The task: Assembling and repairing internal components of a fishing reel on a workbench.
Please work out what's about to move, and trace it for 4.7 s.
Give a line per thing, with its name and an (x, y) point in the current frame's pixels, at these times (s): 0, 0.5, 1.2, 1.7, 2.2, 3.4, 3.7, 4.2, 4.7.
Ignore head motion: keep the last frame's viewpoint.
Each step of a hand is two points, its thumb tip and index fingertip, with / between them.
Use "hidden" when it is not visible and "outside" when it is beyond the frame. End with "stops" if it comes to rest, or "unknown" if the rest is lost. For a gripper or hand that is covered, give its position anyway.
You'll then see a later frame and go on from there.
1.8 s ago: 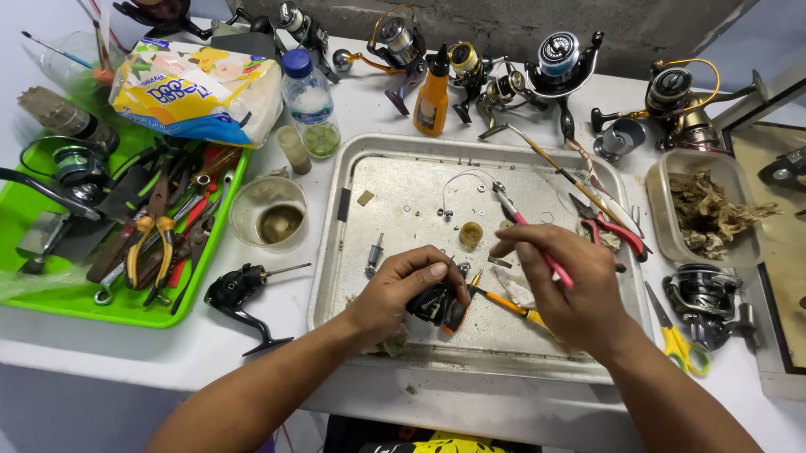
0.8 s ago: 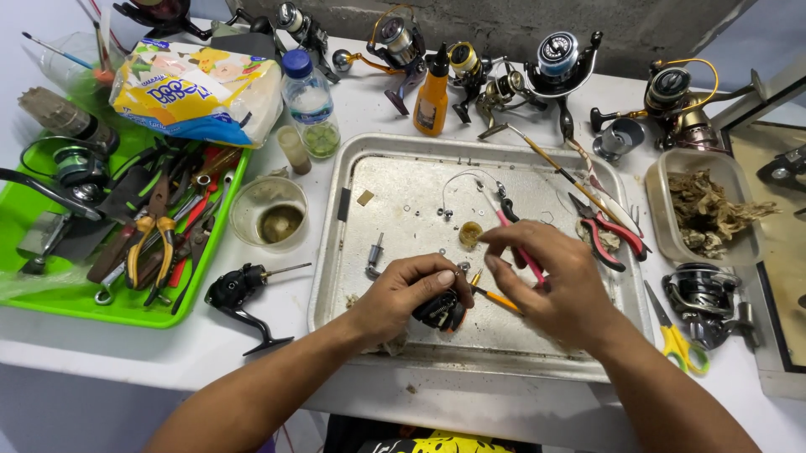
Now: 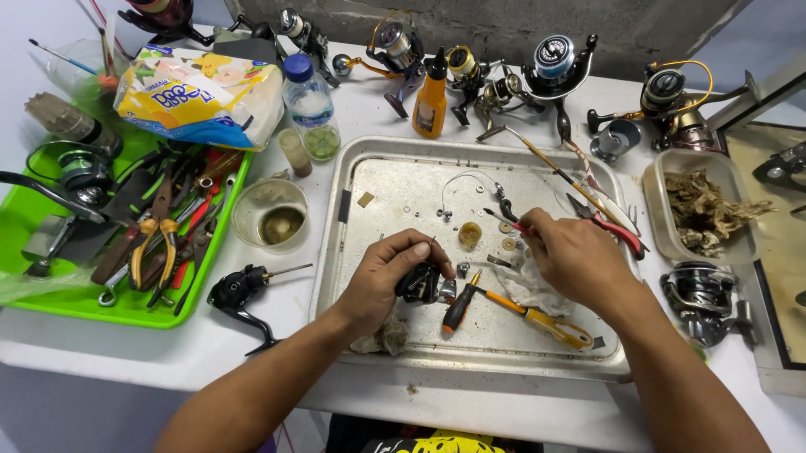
black reel rotor: (419, 284) (421, 285) (426, 293) (440, 304) (441, 308) (441, 313) (441, 318) (441, 312) (436, 296)
pink-handled small brush: (516, 226) (516, 239) (515, 245) hidden hidden hidden hidden hidden (514, 243)
left hand: (429, 246)/(449, 257) (431, 248)/(450, 260) (439, 258)/(459, 266) (456, 270)/(473, 274) (464, 277)/(480, 283) (460, 278)/(476, 268) (463, 286)/(478, 271) (464, 293)/(474, 271) (469, 295)/(470, 264)
right hand: (534, 246)/(528, 232) (517, 245)/(515, 237) (510, 248)/(513, 234) (458, 276)/(454, 264) (459, 275)/(458, 269) (466, 265)/(465, 271) (468, 271)/(469, 278) (486, 272)/(488, 262) (472, 275)/(466, 272)

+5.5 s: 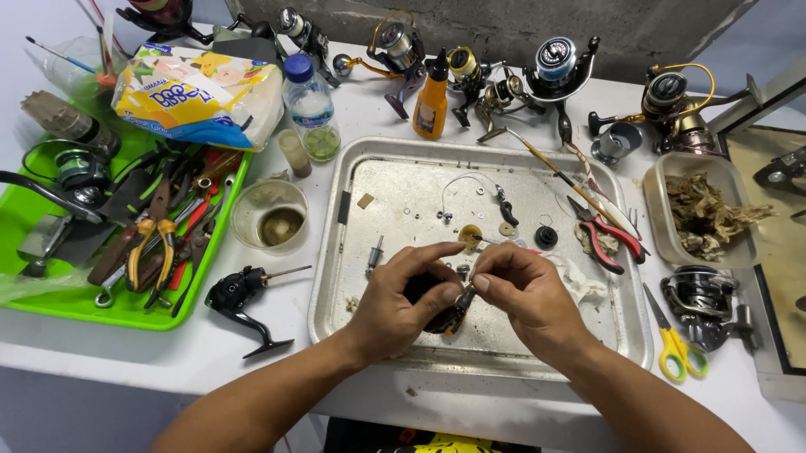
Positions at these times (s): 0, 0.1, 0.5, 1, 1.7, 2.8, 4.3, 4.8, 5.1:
crumpled white tissue: (579, 281) (579, 281) (579, 281) (579, 281) (579, 281) (579, 281) (579, 281) (579, 281) (537, 286)
left hand: (458, 289)/(461, 247) (436, 264)/(463, 245) (422, 253)/(465, 260) (415, 249)/(458, 260) (414, 247)/(453, 257) (416, 247)/(453, 256) (420, 248)/(455, 260) (407, 240)/(449, 252) (421, 247)/(458, 258)
right hand: (476, 280)/(478, 273) (475, 285)/(479, 280) (460, 299)/(459, 292) (460, 297)/(459, 290) (457, 296)/(461, 291) (458, 292)/(459, 291) (476, 286)/(460, 291) (557, 253)/(562, 236) (556, 306)/(568, 274)

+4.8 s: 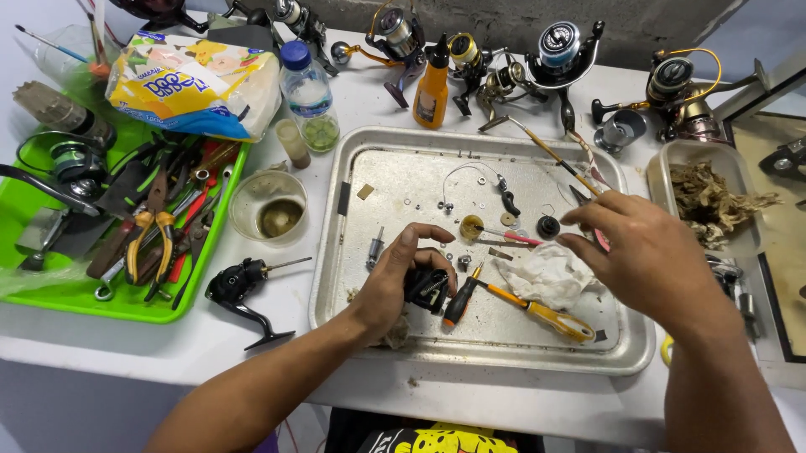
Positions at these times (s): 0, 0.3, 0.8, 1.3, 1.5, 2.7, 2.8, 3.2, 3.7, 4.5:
black reel rotor: (427, 287) (431, 295) (441, 316) (443, 320) (436, 312) (441, 311) (446, 294) (448, 266) (391, 213) (389, 210)
crumpled white tissue: (547, 274) (541, 272) (551, 265) (469, 292) (495, 266) (639, 316) stops
left hand: (410, 229)/(453, 242) (424, 236)/(462, 248) (464, 276)/(477, 272) (458, 292)/(489, 281) (446, 264)/(470, 274) (418, 240)/(465, 245) (423, 252)/(463, 252) (464, 288)/(465, 244) (412, 225)/(403, 185) (416, 228)/(396, 185)
right hand: (562, 242)/(567, 225) (560, 296)/(572, 263) (574, 283)/(579, 280) (472, 293)/(465, 270) (532, 272)/(529, 263) (440, 339)/(445, 292) (445, 311)/(455, 277) (483, 277)/(493, 230) (549, 206)/(552, 186) (545, 200)/(545, 208)

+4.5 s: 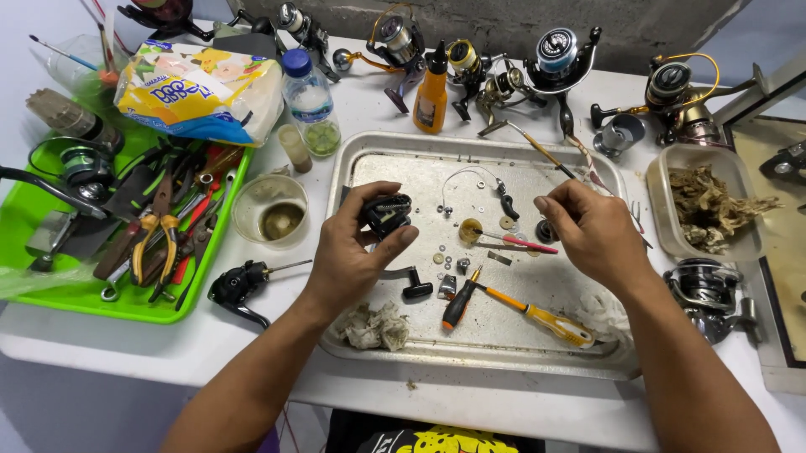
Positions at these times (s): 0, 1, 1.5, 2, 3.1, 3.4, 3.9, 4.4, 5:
black reel rotor: (387, 214) (378, 208) (390, 218) (409, 231) (423, 242) (423, 242) (410, 253) (409, 244) (411, 242)
small chrome cover plate: (447, 286) (447, 286) (447, 286) (447, 285) (464, 264) (466, 264) (468, 252) (440, 299) (439, 302)
left hand: (413, 232)/(394, 190) (406, 221)/(387, 183) (417, 232)/(398, 191) (437, 249)/(414, 200) (450, 269)/(424, 224) (450, 268)/(425, 220) (446, 274)/(425, 232) (441, 262)/(420, 225) (441, 262)/(421, 226)
right hand: (542, 204)/(542, 212) (533, 226)/(529, 209) (476, 274)/(473, 259) (447, 297)/(460, 272) (455, 274)/(471, 247) (458, 280)/(471, 247) (483, 257)/(460, 242) (439, 314)/(452, 286) (515, 251)/(517, 241)

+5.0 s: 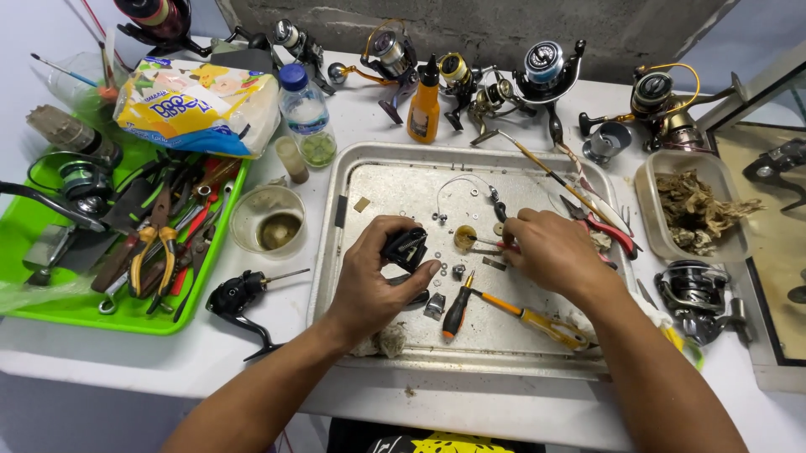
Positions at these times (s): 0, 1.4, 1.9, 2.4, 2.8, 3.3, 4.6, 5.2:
black reel rotor: (405, 248) (413, 253) (413, 253) (415, 251) (421, 256) (424, 258) (429, 264) (429, 264)
pink-handled small brush: (501, 245) (487, 217) (488, 218) (519, 216) (501, 240) (487, 251) (500, 259) (504, 253)
left hand: (434, 267)/(414, 232) (441, 272)/(424, 237) (442, 271)/(423, 236) (442, 271)/(424, 240) (442, 274)/(430, 242) (445, 276)/(433, 244) (452, 280)/(438, 247) (451, 280)/(438, 247)
right hand: (508, 256)/(510, 246) (476, 228)/(476, 219) (478, 228)/(478, 223) (505, 221)/(499, 214) (495, 247)/(485, 239) (479, 257)/(468, 253) (481, 261)/(472, 258) (487, 255)/(479, 254)

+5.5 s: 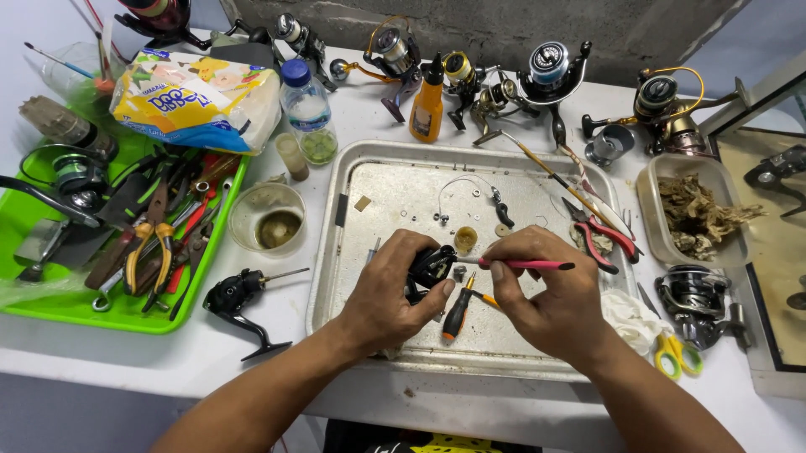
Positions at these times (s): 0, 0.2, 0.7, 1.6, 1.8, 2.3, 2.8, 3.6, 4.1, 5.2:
black reel rotor: (432, 266) (430, 266) (432, 263) (408, 242) (407, 240) (406, 240) (405, 243) (411, 247) (427, 282) (439, 281)
pink-handled small brush: (515, 263) (505, 269) (520, 262) (510, 240) (510, 247) (498, 260) (476, 248) hidden hidden hidden
small chrome cover plate: (434, 307) (434, 307) (434, 307) (434, 307) (434, 307) (434, 307) (434, 307) (442, 302) (442, 278) (450, 288)
left hand: (452, 281)/(440, 248) (454, 283)/(441, 250) (454, 281)/(439, 248) (427, 259)/(415, 228) (426, 258)/(414, 227) (425, 256)/(413, 225) (426, 260)/(413, 224) (431, 265)/(412, 227) (452, 299)/(451, 260) (451, 302)/(460, 264)
right hand: (492, 259)/(485, 258) (481, 267)/(471, 265) (495, 263)/(483, 258) (513, 255)/(506, 234) (503, 252)/(510, 248) (491, 263)/(499, 257) (473, 274)/(473, 269) (455, 308)/(439, 284) (451, 285)/(442, 269) (470, 292)/(465, 255)

